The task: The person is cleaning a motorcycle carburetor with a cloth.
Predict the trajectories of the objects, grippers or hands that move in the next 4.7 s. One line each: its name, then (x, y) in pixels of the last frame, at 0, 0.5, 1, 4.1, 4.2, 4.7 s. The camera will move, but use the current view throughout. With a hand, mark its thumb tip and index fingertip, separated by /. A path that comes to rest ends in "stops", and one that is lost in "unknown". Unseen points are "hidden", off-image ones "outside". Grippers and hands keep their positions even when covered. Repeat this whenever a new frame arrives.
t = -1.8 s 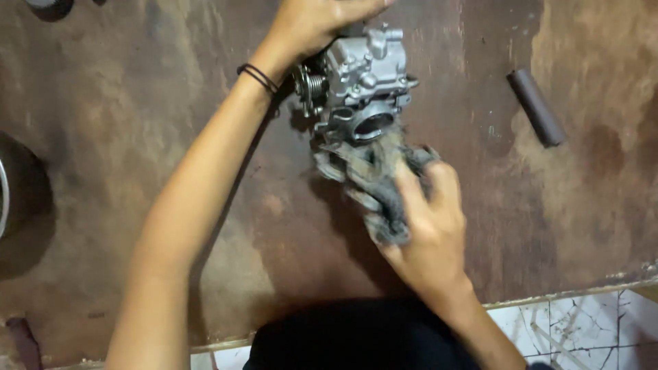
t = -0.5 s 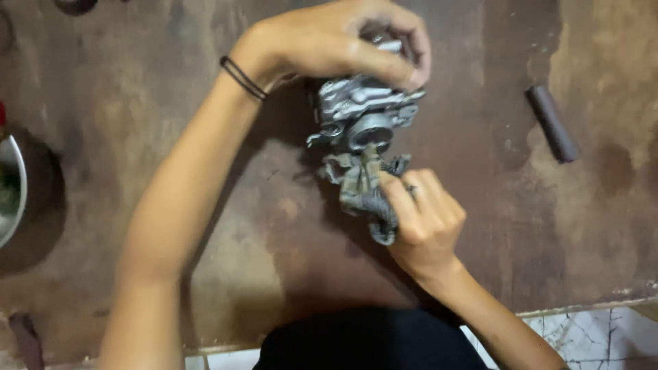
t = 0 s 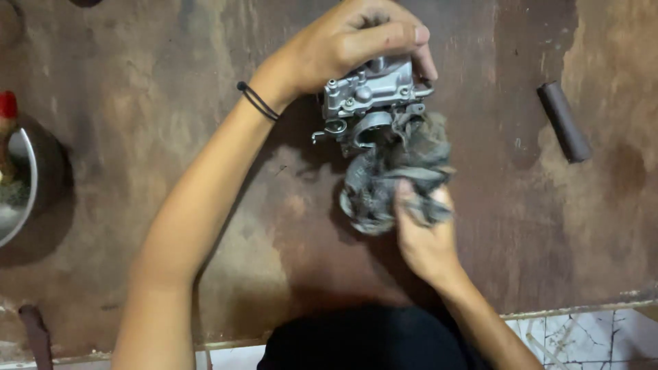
silver metal carburetor: (372, 98) (361, 100) (367, 85) outside outside (392, 128)
dirty gray cloth: (396, 177) (431, 181) (340, 171) (390, 34) (447, 16) (477, 151)
left hand: (420, 40)/(427, 73) (387, 33)/(389, 59) (383, 24)/(383, 46) unknown
right hand: (396, 181)/(398, 169) (416, 178)/(422, 170) (353, 201)/(367, 117) (334, 37)/outside (358, 62)/(405, 10) (404, 172)/(448, 103)

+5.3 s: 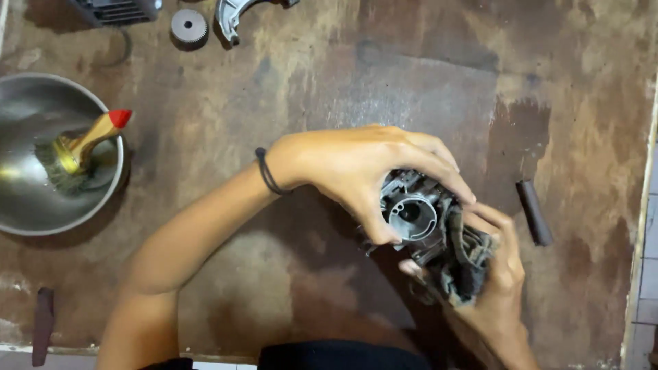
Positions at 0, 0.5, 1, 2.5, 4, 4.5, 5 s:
silver metal carburetor: (411, 214) (420, 183) (424, 181) (426, 203) (431, 220) (439, 196) (438, 195)
dirty gray cloth: (461, 257) (458, 216) (446, 232) (470, 289) (553, 296) (481, 236) (472, 237)
left hand: (386, 246)/(462, 205) (393, 225)/(473, 182) (395, 225)/(466, 185) (409, 236)/(462, 196) (407, 249)/(461, 210) (420, 230)/(489, 180) (421, 228)/(489, 179)
right hand: (416, 267)/(466, 217) (429, 248)/(444, 209) (460, 271)/(444, 207) (495, 300)/(441, 222) (580, 342)/(576, 289) (472, 291)/(464, 224) (461, 284)/(454, 215)

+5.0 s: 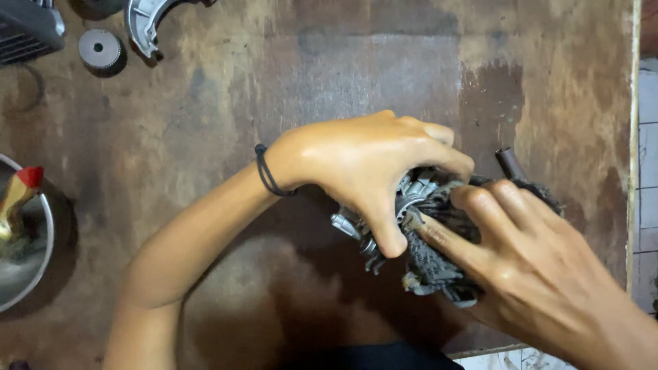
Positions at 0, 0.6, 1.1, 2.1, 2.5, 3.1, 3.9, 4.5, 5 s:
silver metal carburetor: (406, 206) (407, 203) (412, 208) (416, 221) (405, 211) (392, 220) (366, 192) (327, 175) (384, 222)
dirty gray cloth: (452, 242) (456, 227) (445, 229) (450, 239) (459, 203) (472, 215) (436, 231) (399, 205) (481, 247)
left hand: (390, 247)/(462, 179) (397, 243)/(465, 182) (403, 250)/(467, 188) (401, 266)/(470, 191) (393, 247)/(454, 164) (378, 261)/(385, 174) (364, 256)/(291, 122) (307, 212)/(307, 99) (394, 276)/(390, 149)
right hand: (446, 294)/(430, 220) (461, 258)/(431, 228) (453, 259)/(424, 226) (461, 267)/(426, 234) (455, 250)/(426, 225) (493, 198)/(479, 164) (415, 211)/(438, 180) (399, 211)/(398, 177) (530, 277)/(467, 205)

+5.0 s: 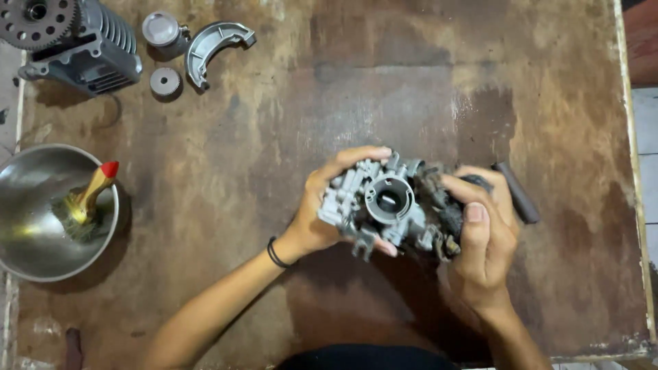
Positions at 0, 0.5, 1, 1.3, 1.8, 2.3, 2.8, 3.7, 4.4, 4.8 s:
silver metal carburetor: (378, 203) (386, 208) (388, 194) (386, 192) (391, 191) (386, 197) (386, 196) (383, 185) (393, 189) (386, 183)
dirty gray cloth: (447, 211) (443, 241) (414, 241) (406, 244) (406, 244) (385, 259) (390, 264) (408, 209) (394, 252) (452, 197)
left hand: (388, 247)/(381, 149) (397, 231)/(389, 166) (375, 232)/(405, 164) (380, 223)/(405, 161) (378, 222)/(398, 149) (372, 224)/(395, 168) (369, 227)/(396, 169) (378, 219)/(398, 158) (377, 215)/(398, 153) (379, 216)/(400, 145)
right hand: (475, 220)/(440, 186) (481, 218)/(466, 203) (413, 260)/(421, 226) (401, 254)/(414, 214) (400, 249)/(411, 210) (395, 253)/(406, 223) (396, 257)/(403, 238) (404, 185)/(397, 165) (400, 266)/(415, 228) (442, 238)/(459, 211)

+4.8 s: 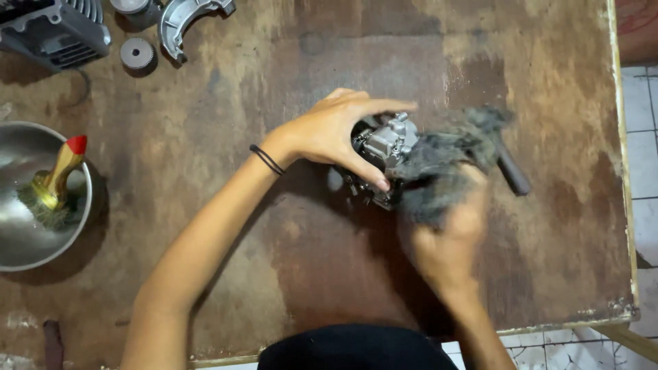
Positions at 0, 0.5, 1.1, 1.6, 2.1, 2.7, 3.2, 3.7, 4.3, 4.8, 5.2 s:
silver metal carburetor: (380, 152) (377, 166) (382, 155) (377, 160) (376, 160) (361, 143) (366, 151) (377, 152) (383, 151) (382, 155) (375, 149)
dirty gray cloth: (447, 164) (426, 175) (426, 210) (419, 192) (417, 226) (391, 181) (384, 171) (407, 181) (413, 158) (519, 111) (371, 142)
left hand: (374, 185)/(395, 113) (439, 107)/(446, 121) (423, 107)/(442, 128) (420, 118)/(441, 123) (415, 122)/(431, 134) (414, 116)/(435, 110) (414, 121)/(433, 127) (408, 124)/(429, 131) (404, 106)/(430, 68) (378, 90)/(353, 109) (379, 89)/(365, 95)
right hand: (438, 207)/(454, 179) (414, 193)/(424, 181) (422, 222)/(417, 196) (438, 220)/(419, 192) (418, 235)/(413, 222) (386, 218)/(388, 189) (387, 171)/(409, 177) (402, 194)/(421, 185) (427, 114)/(414, 130) (527, 137)/(515, 111) (385, 128)/(395, 115)

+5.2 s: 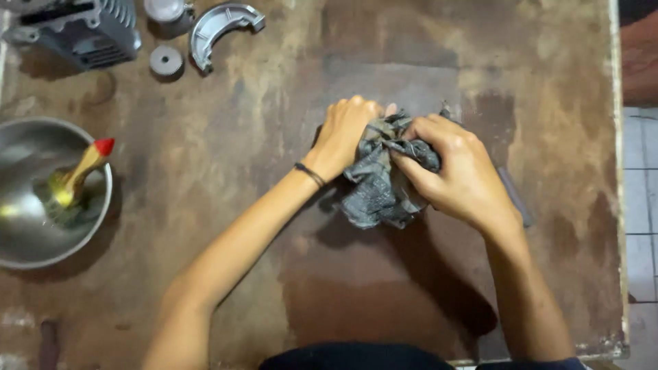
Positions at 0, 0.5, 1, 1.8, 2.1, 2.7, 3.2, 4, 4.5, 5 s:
silver metal carburetor: (386, 175) (421, 176) (425, 184) (407, 154) (413, 150) (400, 138) (395, 150) (394, 141) (393, 139) (402, 142)
dirty gray cloth: (389, 170) (450, 132) (435, 127) (413, 172) (432, 141) (410, 121) (405, 139) (402, 131) (409, 133) (418, 149)
left hand: (394, 119)/(379, 123) (382, 115)/(382, 125) (373, 164)/(375, 159) (364, 184)/(388, 129) (387, 193)/(385, 130) (390, 174)/(385, 142) (386, 174)/(373, 153) (385, 181)/(371, 165) (376, 181)/(360, 161) (383, 182)/(362, 154)
right hand: (404, 158)/(413, 145) (475, 85)/(472, 111) (462, 84)/(465, 104) (402, 196)/(431, 167) (457, 144)/(468, 141) (419, 132)/(429, 107) (410, 167)/(431, 109) (389, 153)/(433, 104) (429, 146)/(425, 105) (423, 150)/(427, 124)

